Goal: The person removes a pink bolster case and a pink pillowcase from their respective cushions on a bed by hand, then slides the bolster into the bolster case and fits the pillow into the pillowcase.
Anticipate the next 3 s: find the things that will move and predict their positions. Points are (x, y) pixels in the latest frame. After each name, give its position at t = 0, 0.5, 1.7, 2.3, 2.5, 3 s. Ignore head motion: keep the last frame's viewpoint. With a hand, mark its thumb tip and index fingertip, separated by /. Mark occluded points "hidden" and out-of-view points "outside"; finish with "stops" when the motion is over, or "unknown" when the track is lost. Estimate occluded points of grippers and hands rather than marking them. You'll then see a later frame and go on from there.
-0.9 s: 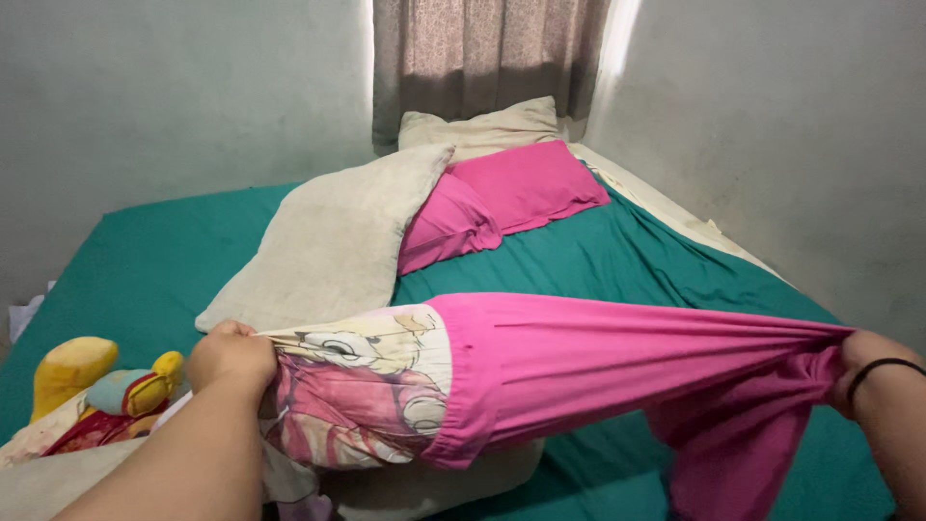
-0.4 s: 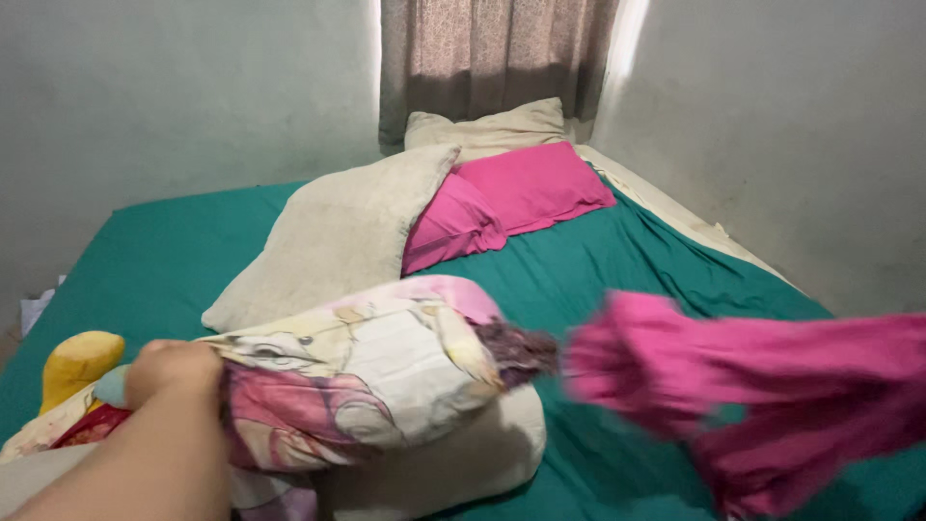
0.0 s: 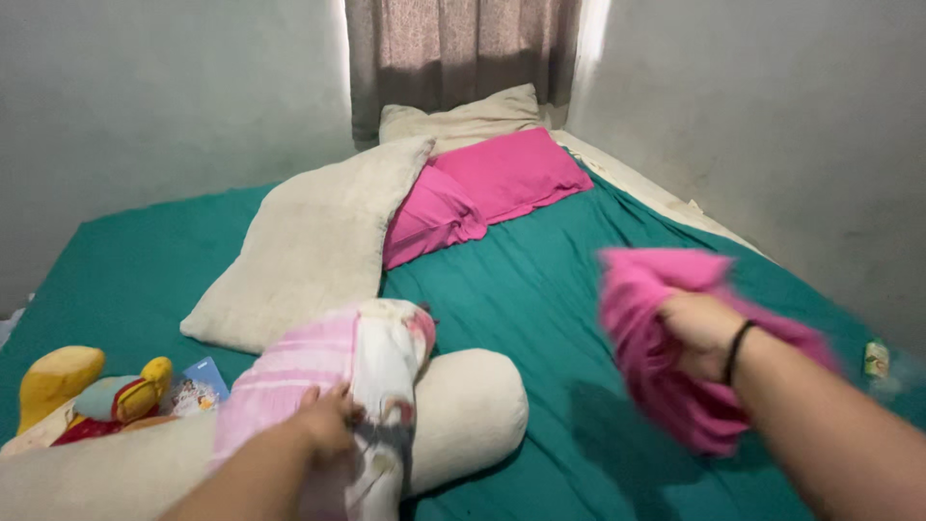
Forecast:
pink bolster case: (687, 355) (530, 425) outside outside outside hidden
pink patterned bolster: (330, 405) (324, 448) stops
left hand: (351, 449)/(361, 421) (493, 446)/(438, 334) outside/(565, 518) outside outside outside
right hand: (640, 298)/(625, 298) (503, 341)/(482, 336) outside outside outside outside

